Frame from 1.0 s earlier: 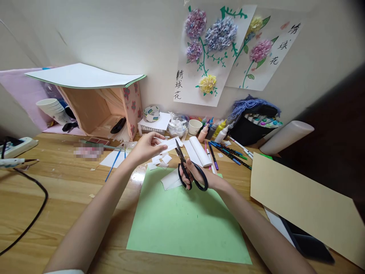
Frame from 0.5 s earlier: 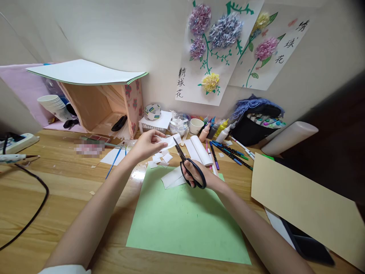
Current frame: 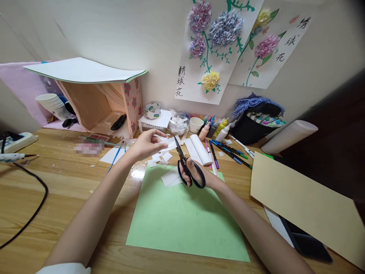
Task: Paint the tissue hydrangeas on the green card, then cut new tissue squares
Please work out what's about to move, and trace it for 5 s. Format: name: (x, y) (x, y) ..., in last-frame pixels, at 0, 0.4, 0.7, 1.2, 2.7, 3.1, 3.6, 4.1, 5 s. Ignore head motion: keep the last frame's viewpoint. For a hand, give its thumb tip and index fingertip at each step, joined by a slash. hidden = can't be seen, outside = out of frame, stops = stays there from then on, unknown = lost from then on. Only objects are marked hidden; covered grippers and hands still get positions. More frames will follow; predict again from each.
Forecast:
black scissors: (185, 162) (184, 162) (184, 158) (190, 155) (182, 164) (182, 164) (184, 160) (183, 162) (181, 166)
right hand: (188, 158)/(183, 173) (183, 160)/(183, 171) (184, 154)/(177, 167) (190, 146)/(182, 161) (187, 160)/(179, 175) (184, 161)/(180, 174) (186, 151)/(176, 168) unknown

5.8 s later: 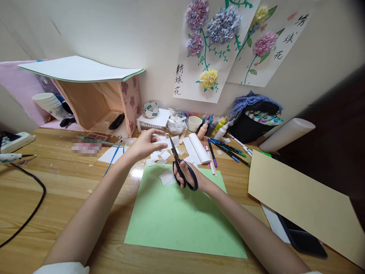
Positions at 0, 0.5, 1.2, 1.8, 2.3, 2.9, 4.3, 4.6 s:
black scissors: (179, 164) (179, 163) (193, 152) (179, 165) (178, 164) (178, 165) (208, 144) (209, 144)
white tissue strip: (166, 142) (165, 143) (173, 148) (168, 141) (168, 141) (166, 143) hidden hidden
white tissue strip: (166, 175) (166, 175) (166, 175) (166, 175) (166, 175) (166, 175) (184, 163) (186, 161)
left hand: (169, 145)/(166, 135) (167, 144)/(166, 137) (173, 149)/(170, 140) (167, 142)/(162, 132) (167, 142)/(162, 133) (170, 145)/(165, 135) (181, 168)/(180, 165) (181, 163)/(179, 165)
right hand: (181, 160)/(175, 174) (177, 160)/(177, 172) (183, 149)/(183, 156) (180, 159)/(174, 175) (177, 160)/(176, 174) (179, 160)/(175, 175) (217, 127)/(200, 149) (217, 130)/(200, 151)

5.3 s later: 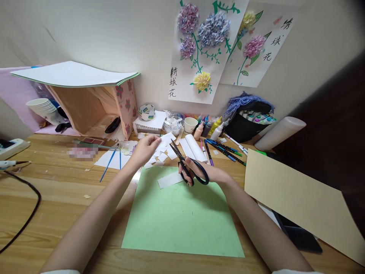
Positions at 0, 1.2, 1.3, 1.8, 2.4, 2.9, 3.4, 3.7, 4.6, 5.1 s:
black scissors: (185, 163) (183, 162) (183, 162) (183, 160) (185, 153) (185, 156) (178, 164) stops
white tissue strip: (165, 141) (165, 143) (165, 144) (165, 143) (172, 152) (164, 139) (163, 137) (164, 139) (166, 142) (166, 143)
left hand: (162, 139)/(160, 145) (165, 140)/(160, 148) (165, 141)/(160, 148) (166, 141)/(161, 148) (175, 148)/(168, 156) (161, 137)/(156, 145) (160, 137)/(157, 144) (161, 139)/(157, 146) (163, 140)/(158, 148) (166, 141)/(158, 149)
right hand: (185, 157)/(182, 174) (187, 155)/(181, 172) (187, 155)/(181, 171) (184, 155)/(181, 169) (179, 150)/(180, 161) (187, 146)/(178, 162) (180, 156)/(174, 172) (181, 158)/(174, 174) (178, 162)/(178, 172) (181, 160)/(176, 174)

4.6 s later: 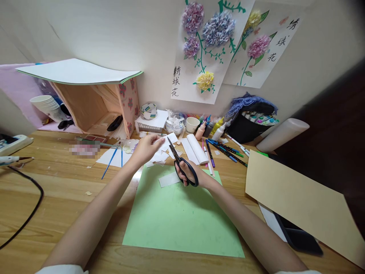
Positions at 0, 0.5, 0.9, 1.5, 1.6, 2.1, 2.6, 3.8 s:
white tissue strip: (168, 141) (168, 142) (168, 143) (162, 139) (160, 137) (166, 140) (166, 140) (162, 143)
left hand: (166, 139)/(160, 147) (168, 139)/(160, 148) (169, 140)/(160, 149) (161, 137)/(154, 144) (159, 136)/(154, 143) (164, 139)/(159, 146) stops
right hand: (180, 161)/(179, 172) (183, 159)/(178, 173) (181, 161)/(178, 172) (184, 153)/(176, 169) (185, 156)/(175, 173) (179, 161)/(174, 175) stops

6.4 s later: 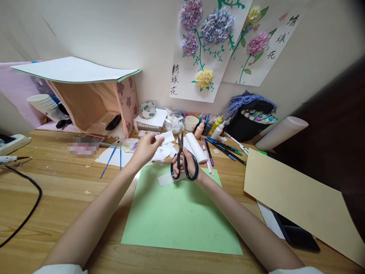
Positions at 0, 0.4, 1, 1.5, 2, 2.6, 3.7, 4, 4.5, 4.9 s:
black scissors: (182, 157) (173, 165) (174, 164) (174, 164) (175, 164) (175, 163) (203, 143) (203, 142) (191, 153) (185, 161)
white tissue strip: (166, 179) (166, 179) (166, 179) (166, 179) (166, 179) (166, 179) (187, 178) (187, 177) (168, 150) (165, 140)
left hand: (165, 138)/(158, 145) (164, 138)/(156, 145) (166, 140)/(157, 147) (166, 138)/(156, 145) (169, 140)/(162, 147) (169, 141)/(162, 150) (186, 175)/(183, 173) (185, 178)/(182, 171) (167, 153)/(162, 155) (166, 142)/(159, 148)
right hand: (181, 147)/(173, 164) (174, 159)/(168, 175) (177, 159)/(171, 173) (171, 163)/(172, 172) (176, 160)/(170, 172) (177, 160)/(172, 172) (219, 129)/(195, 150) (218, 129)/(196, 150) (196, 148)/(187, 164) (186, 155)/(183, 172)

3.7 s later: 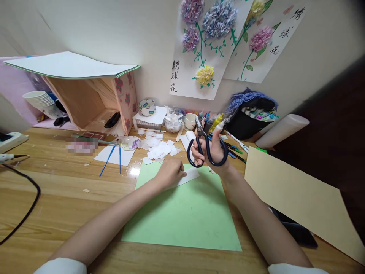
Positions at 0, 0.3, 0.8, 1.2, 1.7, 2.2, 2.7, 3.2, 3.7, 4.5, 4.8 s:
black scissors: (203, 141) (204, 140) (192, 151) (185, 159) (185, 159) (184, 159) (183, 158) (182, 158) (181, 157) (186, 149) (186, 152)
white tissue strip: (186, 177) (187, 176) (168, 148) (165, 138) (167, 138) (167, 138) (166, 137) (166, 137) (166, 139) (174, 148) (167, 138)
left hand: (186, 173)/(183, 172) (185, 176)/(182, 170) (167, 151)/(162, 153) (165, 140)/(159, 146) (166, 139)/(160, 146) (165, 139)/(160, 146) (166, 139)/(160, 146) (164, 135)/(159, 144) (166, 138)/(160, 146) (177, 145)/(168, 154) (165, 137)/(158, 145)
right hand: (220, 126)/(195, 148) (219, 127)/(196, 148) (197, 146)/(187, 163) (186, 153)/(183, 170) (187, 152)/(181, 169) (188, 152)/(181, 168) (185, 154)/(182, 167) (184, 154)/(180, 168) (183, 154)/(179, 168) (177, 149)/(183, 159) (187, 144)/(179, 158)

